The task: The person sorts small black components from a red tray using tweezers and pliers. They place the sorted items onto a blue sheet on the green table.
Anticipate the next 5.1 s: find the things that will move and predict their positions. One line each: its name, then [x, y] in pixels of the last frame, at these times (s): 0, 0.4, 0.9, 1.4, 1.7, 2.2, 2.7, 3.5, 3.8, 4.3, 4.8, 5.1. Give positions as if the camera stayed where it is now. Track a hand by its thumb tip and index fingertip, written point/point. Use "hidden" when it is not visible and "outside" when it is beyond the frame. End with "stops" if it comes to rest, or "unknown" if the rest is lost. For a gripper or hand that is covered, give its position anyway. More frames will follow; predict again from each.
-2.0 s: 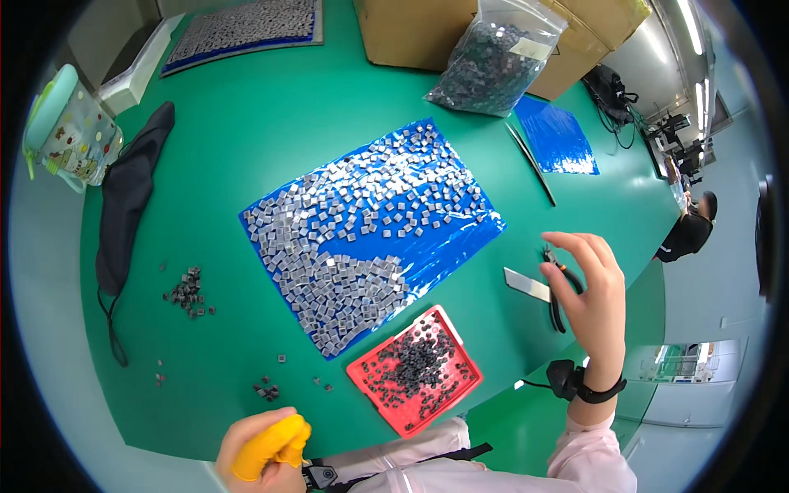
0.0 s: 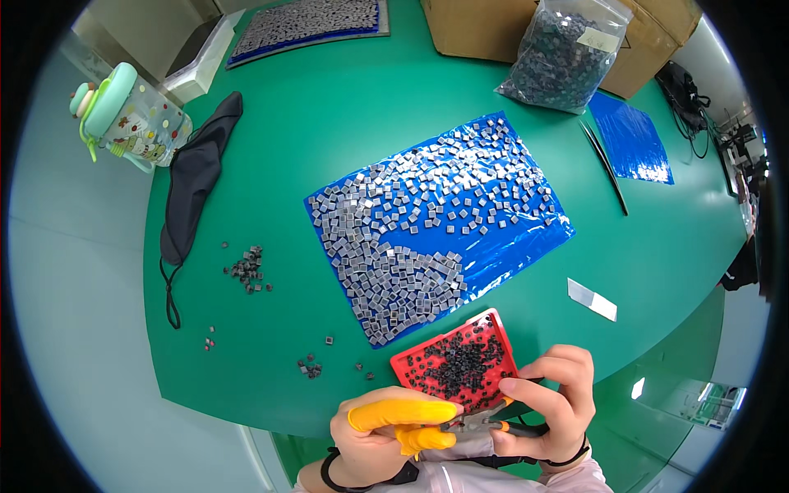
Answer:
black and orange cutting pliers: [496, 422] [490, 426] [489, 426] [488, 428] [490, 428] [480, 435] [478, 432] [476, 424] [479, 428] [500, 387] [619, 301] [619, 300]
small square black component: [444, 426] [443, 434] [441, 438] [439, 442] [440, 441] [428, 449] [416, 442] [421, 428] [427, 434] hidden hidden hidden
left hand: [438, 422]/[441, 406] [446, 432]/[439, 420] [415, 428]/[425, 398] [429, 432]/[417, 418] [427, 434]/[419, 412] [412, 430]/[401, 425] [408, 433]/[396, 419] [405, 420]/[395, 409] [415, 430]/[420, 417] [416, 428]/[415, 408] [308, 389]/[307, 371] [326, 333]/[331, 305]
right hand: [482, 430]/[506, 388] [477, 436]/[499, 395] [473, 437]/[499, 394] [468, 443]/[496, 397] [470, 441]/[501, 397] [463, 444]/[483, 401] [467, 439]/[485, 402] [467, 432]/[489, 392] [470, 435]/[490, 396] [505, 399]/[517, 359] [615, 321]/[632, 292] [611, 325]/[629, 292]

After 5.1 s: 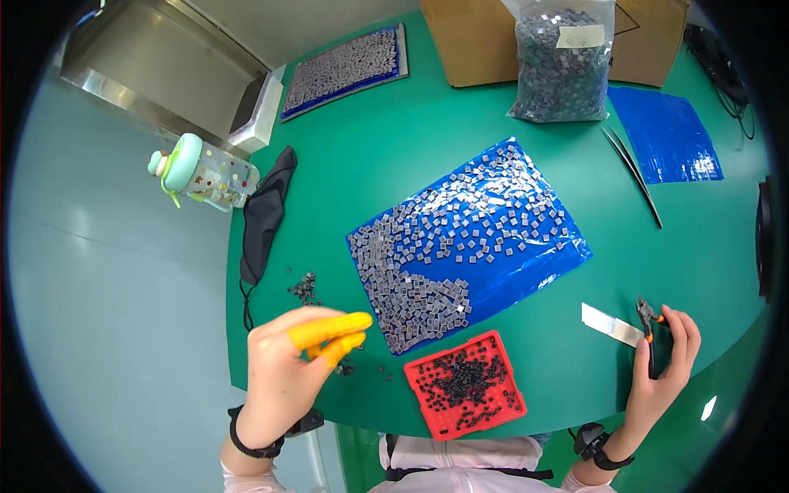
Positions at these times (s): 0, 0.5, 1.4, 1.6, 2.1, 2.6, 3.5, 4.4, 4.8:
left hand: [354, 341]/[356, 320] [377, 279]/[391, 242] [377, 293]/[396, 265] [378, 293]/[397, 264] [373, 289]/[397, 264] [368, 288]/[391, 257] [366, 285]/[395, 255] [361, 283]/[387, 249] [363, 279]/[388, 244]

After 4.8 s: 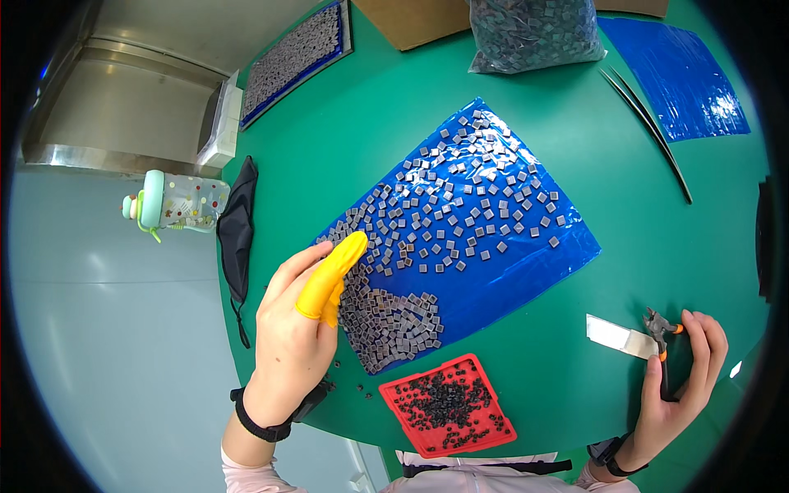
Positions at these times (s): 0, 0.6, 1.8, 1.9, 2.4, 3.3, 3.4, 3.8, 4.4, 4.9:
left hand: [330, 292]/[346, 254] [339, 290]/[355, 251] [344, 298]/[363, 259] [343, 298]/[362, 260] [347, 305]/[368, 271] [347, 313]/[367, 282] [349, 313]/[368, 282] [347, 315]/[371, 284] [347, 310]/[370, 279] [350, 307]/[368, 275]

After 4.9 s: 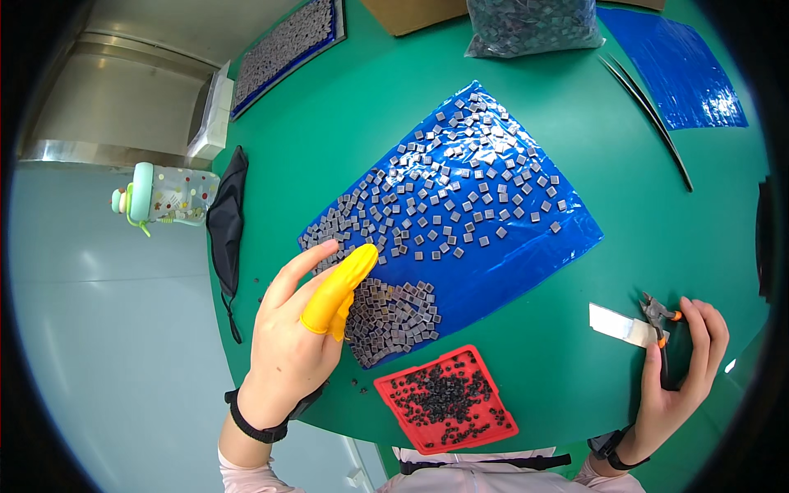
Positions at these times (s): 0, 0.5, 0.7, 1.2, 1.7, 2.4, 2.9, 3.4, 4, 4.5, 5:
left hand: [341, 301]/[359, 267] [335, 298]/[358, 264] [343, 300]/[366, 259] [344, 306]/[365, 271] [343, 310]/[368, 275] [346, 305]/[374, 261] [343, 313]/[373, 273] [349, 309]/[370, 274] [348, 308]/[376, 258] [344, 314]/[377, 274] [350, 315]/[381, 277]

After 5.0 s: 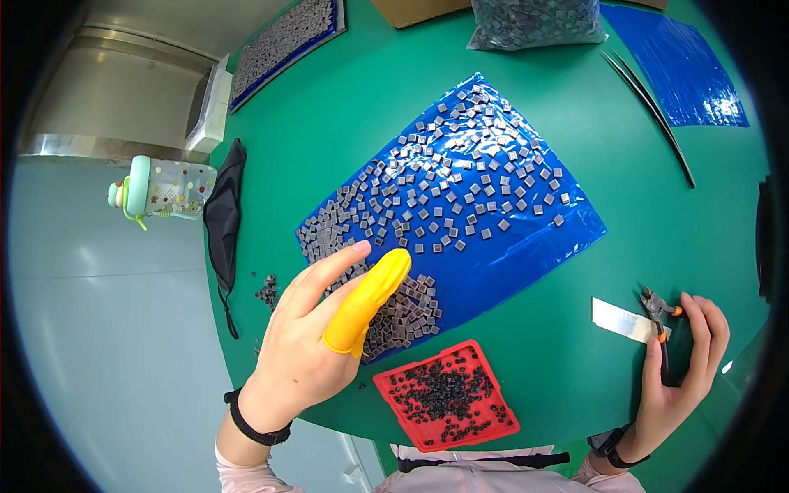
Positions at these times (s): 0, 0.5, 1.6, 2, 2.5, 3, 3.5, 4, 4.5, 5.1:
black and orange cutting pliers: [661, 318] [661, 318] [661, 318] [661, 318] [661, 318] [661, 318] [613, 356] [490, 438] [458, 454] [464, 455]
small square black component: hidden hidden hidden hidden hidden hidden hidden [413, 430] [418, 445] [408, 450]
left hand: [349, 308]/[382, 269] [350, 312]/[381, 275] [348, 334]/[377, 300] [265, 384]/[255, 365] [332, 390]/[315, 376] [342, 386]/[322, 370] [336, 380]/[321, 373] [409, 438]/[394, 421] [419, 456]/[401, 432] [408, 441]/[410, 425]
right hand: [665, 346]/[687, 303] [664, 346]/[687, 303] [665, 343]/[687, 299] [668, 337]/[690, 297] [684, 327]/[708, 294] [672, 336]/[694, 303] [610, 370]/[640, 334] [498, 436]/[520, 408] [468, 455]/[491, 423] [468, 458]/[498, 426]

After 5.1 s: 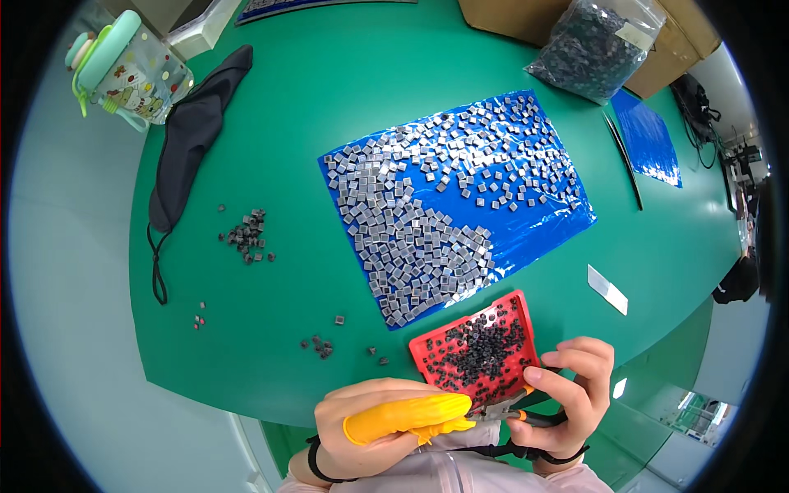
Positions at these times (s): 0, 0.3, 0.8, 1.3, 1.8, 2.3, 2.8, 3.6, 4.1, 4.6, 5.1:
black and orange cutting pliers: [514, 409] [510, 414] [500, 420] [503, 419] [504, 428] [510, 426] [508, 422] [549, 357] [635, 274] stops
small square black component: [459, 421] [457, 425] [452, 432] [455, 434] [457, 436] [464, 439] [447, 435] [421, 429] [459, 412] hidden hidden
left hand: [424, 423]/[443, 398] [428, 424]/[440, 403] [447, 419]/[434, 409] [443, 423]/[452, 409] [448, 433]/[461, 414] [455, 435]/[455, 417] [445, 438]/[446, 424] [409, 428]/[415, 415] [446, 422]/[442, 396] [434, 423]/[447, 401] [452, 429]/[451, 397]
right hand: [497, 422]/[528, 378] [492, 427]/[522, 382] [484, 428]/[505, 384] [485, 427]/[513, 383] [482, 440]/[508, 394] [481, 441]/[521, 391] [481, 435]/[517, 388] [541, 371]/[569, 329] [625, 292]/[652, 274] [477, 417]/[482, 408] [474, 406]/[479, 396]

